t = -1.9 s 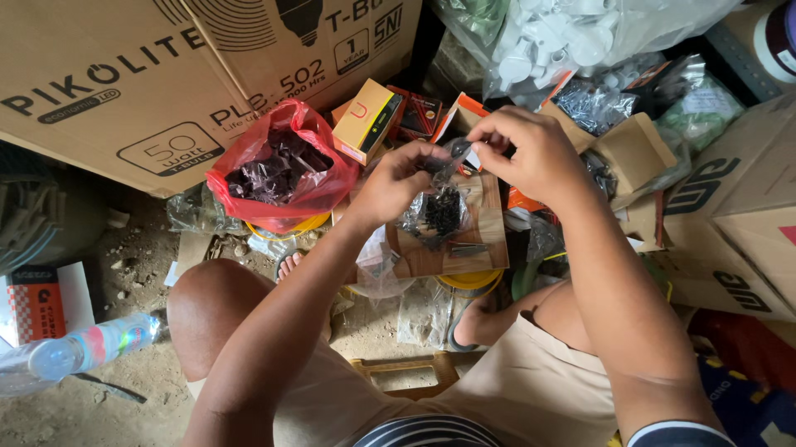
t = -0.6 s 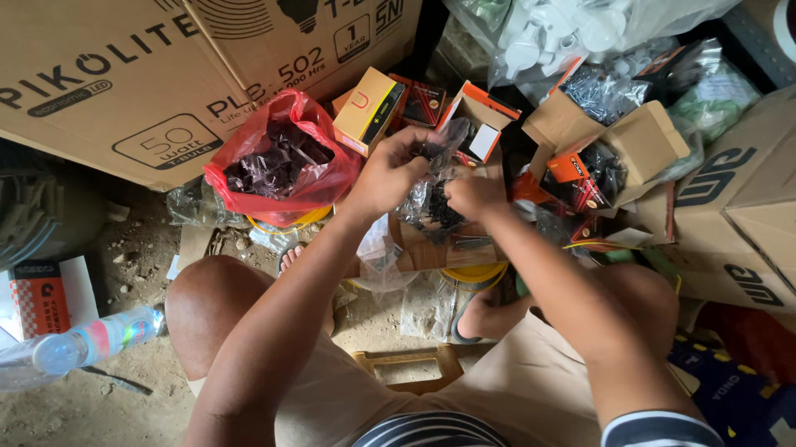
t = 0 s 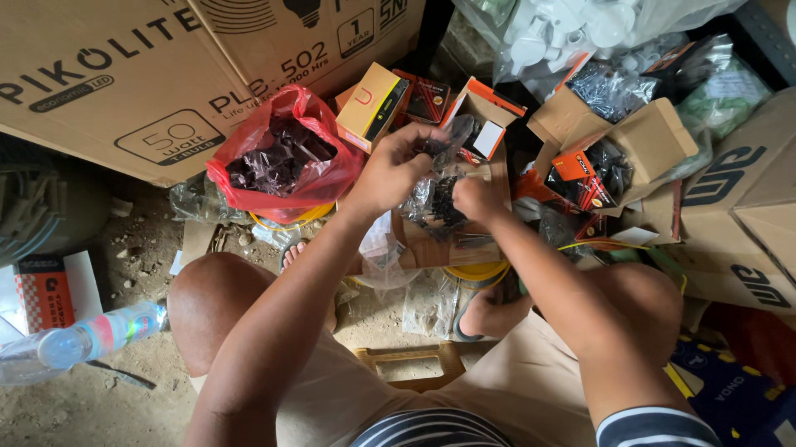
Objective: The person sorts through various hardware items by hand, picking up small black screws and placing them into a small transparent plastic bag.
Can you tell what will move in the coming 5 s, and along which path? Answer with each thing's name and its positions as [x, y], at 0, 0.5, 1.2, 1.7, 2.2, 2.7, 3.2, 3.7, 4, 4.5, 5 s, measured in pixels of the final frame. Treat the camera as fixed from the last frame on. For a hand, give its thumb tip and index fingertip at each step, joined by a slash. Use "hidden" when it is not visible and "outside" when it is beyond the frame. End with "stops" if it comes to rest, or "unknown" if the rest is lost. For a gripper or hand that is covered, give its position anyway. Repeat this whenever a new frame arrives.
left hand: [429, 159]/[447, 135] [430, 158]/[448, 134] [441, 170]/[463, 146] [433, 163]/[452, 134] [431, 158]/[447, 130] [430, 159]/[446, 132] [432, 159]/[449, 133] [437, 168]/[456, 145] stops
right hand: [460, 196]/[460, 191] [464, 159]/[463, 152] [466, 144]/[462, 132] [482, 123]/[477, 118] [448, 208]/[455, 194] [447, 201]/[446, 202] [459, 162]/[458, 157] [496, 121]/[491, 110] [487, 121]/[487, 113] [496, 121]/[493, 115] [488, 134]/[482, 129]

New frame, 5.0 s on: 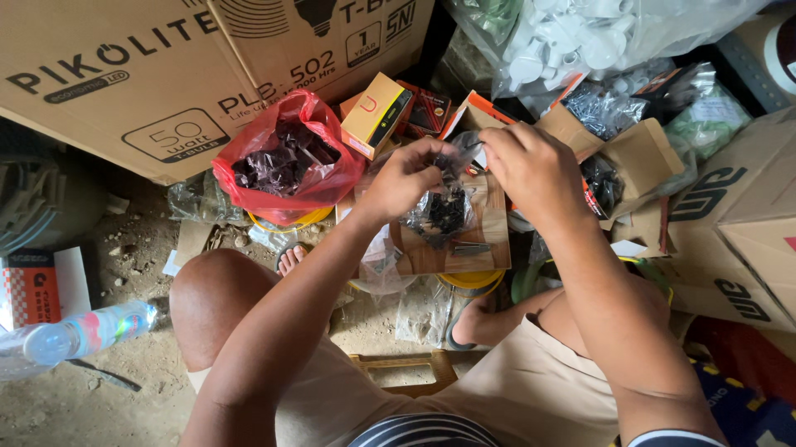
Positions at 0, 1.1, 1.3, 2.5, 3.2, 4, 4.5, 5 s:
right hand: [491, 143]/[486, 139] [441, 207]/[443, 199] [441, 222]/[446, 210] [483, 145]/[484, 139] [494, 129]/[487, 127] [451, 226]/[450, 208] [445, 217]/[445, 218] [449, 214]/[449, 216]

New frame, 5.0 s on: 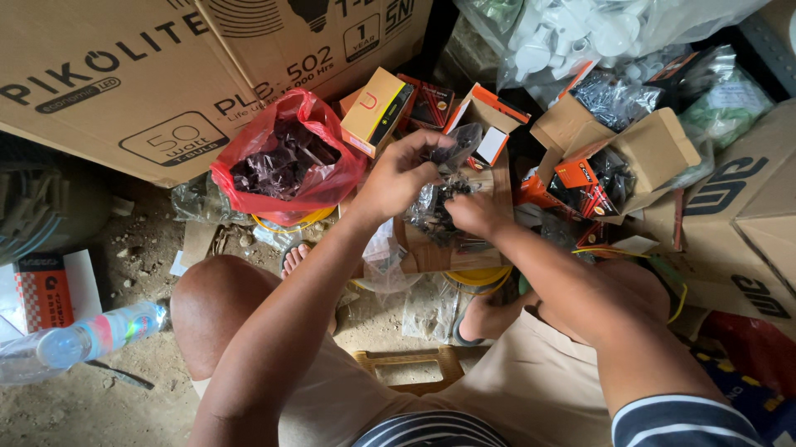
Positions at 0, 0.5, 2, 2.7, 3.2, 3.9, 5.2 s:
small transparent plastic bag: [454, 148] [448, 151] [457, 155] [452, 141] [440, 137] stops
left hand: [435, 171]/[455, 144] [435, 170]/[454, 143] [449, 179]/[471, 140] [462, 168]/[462, 134] [455, 163]/[452, 132] [447, 165]/[442, 137] [455, 166]/[449, 135]
right hand: [453, 209]/[453, 211] [460, 171]/[461, 158] [501, 118]/[492, 102] [451, 223]/[451, 204] [442, 208]/[451, 206] [464, 168]/[463, 159] [450, 223]/[450, 203]

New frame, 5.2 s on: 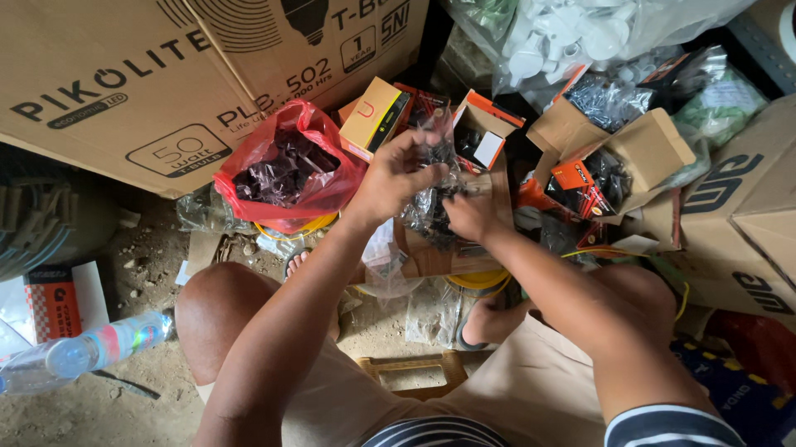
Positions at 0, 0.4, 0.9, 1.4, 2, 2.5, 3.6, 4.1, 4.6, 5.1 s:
small transparent plastic bag: [434, 145] [434, 146] [433, 146] [447, 158] [445, 168] [444, 157] [442, 155] [442, 158] [449, 171] [452, 172]
small black screw: hidden hidden hidden hidden hidden hidden hidden hidden [493, 143] [471, 155]
left hand: [452, 170]/[445, 140] [449, 171]/[441, 142] [445, 170]/[438, 140] [454, 184]/[449, 154] [456, 190]/[455, 157] [454, 182]/[450, 149] [448, 176]/[446, 143] [448, 178]/[445, 146] [460, 193]/[457, 159] [462, 193]/[460, 161]
right hand: [451, 228]/[450, 208] [443, 217]/[445, 213] [441, 211]/[439, 206] [479, 136]/[486, 120] [461, 153]/[464, 146] [477, 136]/[473, 132] [447, 213]/[444, 212] [465, 187]/[460, 185] [507, 143]/[496, 132] [479, 159]/[477, 154]

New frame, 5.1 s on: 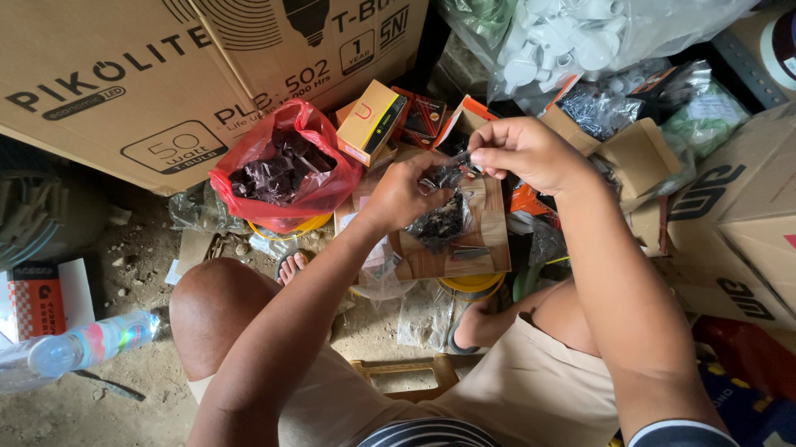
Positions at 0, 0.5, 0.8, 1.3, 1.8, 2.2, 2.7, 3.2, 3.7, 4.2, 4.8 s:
small transparent plastic bag: [446, 173] [445, 169] [439, 159] [440, 157] [444, 163] [443, 174] [446, 163] stops
left hand: [456, 194]/[454, 162] [448, 193]/[449, 162] [442, 183]/[441, 151] [442, 181]/[440, 149] [445, 187]/[446, 156] [453, 192]/[454, 161] [447, 189]/[444, 156] stops
right hand: [473, 160]/[471, 155] [492, 130]/[485, 128] [457, 177]/[461, 180] [440, 210]/[443, 210] [475, 122]/[475, 116] [463, 158]/[459, 153] [457, 189]/[462, 193] [439, 229]/[439, 210] [437, 226]/[440, 218] [439, 231]/[444, 227] [480, 130]/[479, 124]

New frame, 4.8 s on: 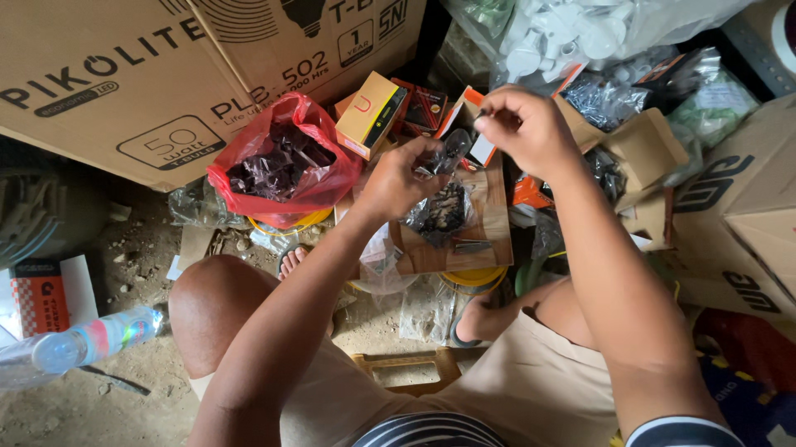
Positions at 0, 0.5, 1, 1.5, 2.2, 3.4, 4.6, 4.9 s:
left hand: [447, 181]/[444, 148] [454, 181]/[452, 153] [455, 181]/[458, 142] [456, 182]/[459, 145] [461, 189]/[466, 152] [451, 186]/[460, 152] [459, 161]/[457, 133] [440, 139]/[440, 142]
right hand: [481, 122]/[480, 116] [460, 172]/[461, 143] [457, 168]/[457, 141] [459, 173]/[454, 147] [458, 180]/[455, 157] [450, 172]/[444, 149] [456, 146]/[455, 132] [458, 135]/[454, 116]

